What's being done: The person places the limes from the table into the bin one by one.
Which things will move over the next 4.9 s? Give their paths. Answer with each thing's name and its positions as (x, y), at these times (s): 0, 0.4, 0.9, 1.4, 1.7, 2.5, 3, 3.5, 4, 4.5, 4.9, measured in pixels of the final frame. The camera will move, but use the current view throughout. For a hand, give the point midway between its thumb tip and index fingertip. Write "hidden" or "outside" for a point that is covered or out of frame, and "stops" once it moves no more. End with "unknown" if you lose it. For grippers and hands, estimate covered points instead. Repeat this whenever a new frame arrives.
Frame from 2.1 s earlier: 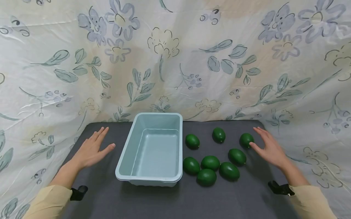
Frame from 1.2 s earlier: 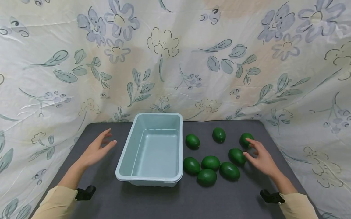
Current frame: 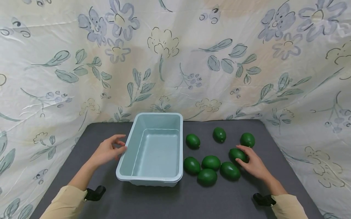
green lime: (238, 156) (238, 156) (238, 154) (233, 146) (229, 142) (217, 134) (207, 131) (198, 128) (188, 127) (175, 126) (167, 128)
right hand: (238, 154) (238, 154) (237, 152) (232, 145) (228, 141) (216, 132) (205, 130) (197, 126) (188, 124) (175, 124) (167, 125)

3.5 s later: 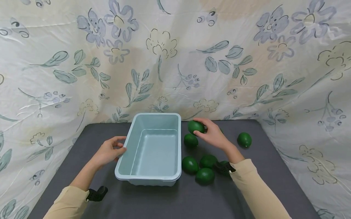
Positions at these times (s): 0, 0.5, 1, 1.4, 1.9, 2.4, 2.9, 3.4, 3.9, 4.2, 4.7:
green lime: (196, 127) (187, 125) (175, 125) (167, 126) (159, 128) (160, 144) stops
right hand: (195, 126) (186, 124) (173, 124) (166, 125) (158, 126) (158, 125) (166, 126) (182, 133) (200, 139) (210, 144) (220, 153)

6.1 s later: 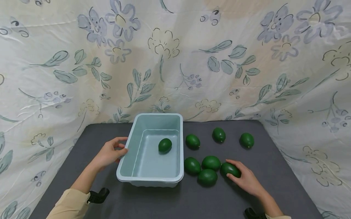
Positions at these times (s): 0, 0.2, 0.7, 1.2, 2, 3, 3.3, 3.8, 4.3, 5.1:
green lime: (230, 170) (232, 170) (232, 162) (229, 153) (218, 141) (204, 130) (199, 128) (189, 125) (179, 126) (165, 129)
right hand: (228, 168) (229, 167) (230, 159) (226, 150) (214, 137) (200, 126) (194, 124) (186, 122) (175, 122) (162, 126)

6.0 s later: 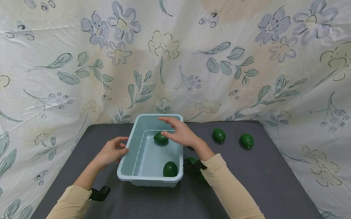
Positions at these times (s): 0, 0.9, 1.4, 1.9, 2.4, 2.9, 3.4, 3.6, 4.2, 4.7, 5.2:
green lime: (210, 163) (210, 163) (210, 163) (210, 163) (210, 163) (211, 162) (211, 162) (212, 162) (211, 154) (209, 147) (206, 139)
right hand: (161, 126) (190, 129) (202, 138) (208, 147) (209, 155) (210, 159) (210, 160) (210, 159) (210, 151) (208, 144) (204, 137)

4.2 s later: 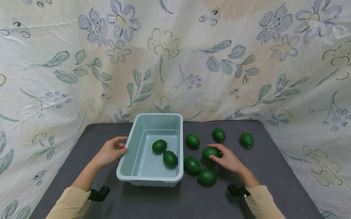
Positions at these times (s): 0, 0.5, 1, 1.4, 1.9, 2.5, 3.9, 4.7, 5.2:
green lime: (211, 154) (209, 146) (206, 139) (202, 134) (196, 129) (183, 127) (155, 131) (144, 163) (144, 163)
right hand: (210, 151) (208, 144) (205, 136) (201, 132) (194, 127) (182, 124) (154, 129) (156, 129) (169, 129)

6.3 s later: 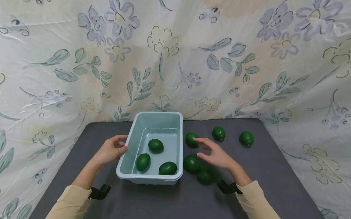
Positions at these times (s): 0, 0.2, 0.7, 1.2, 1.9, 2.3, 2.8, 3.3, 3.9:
green lime: (206, 176) (206, 176) (206, 176) (207, 174) (208, 175) (208, 174) (210, 162) (207, 152) (204, 142)
right hand: (197, 148) (199, 152) (203, 162) (205, 170) (206, 173) (207, 172) (210, 161) (207, 151) (203, 140)

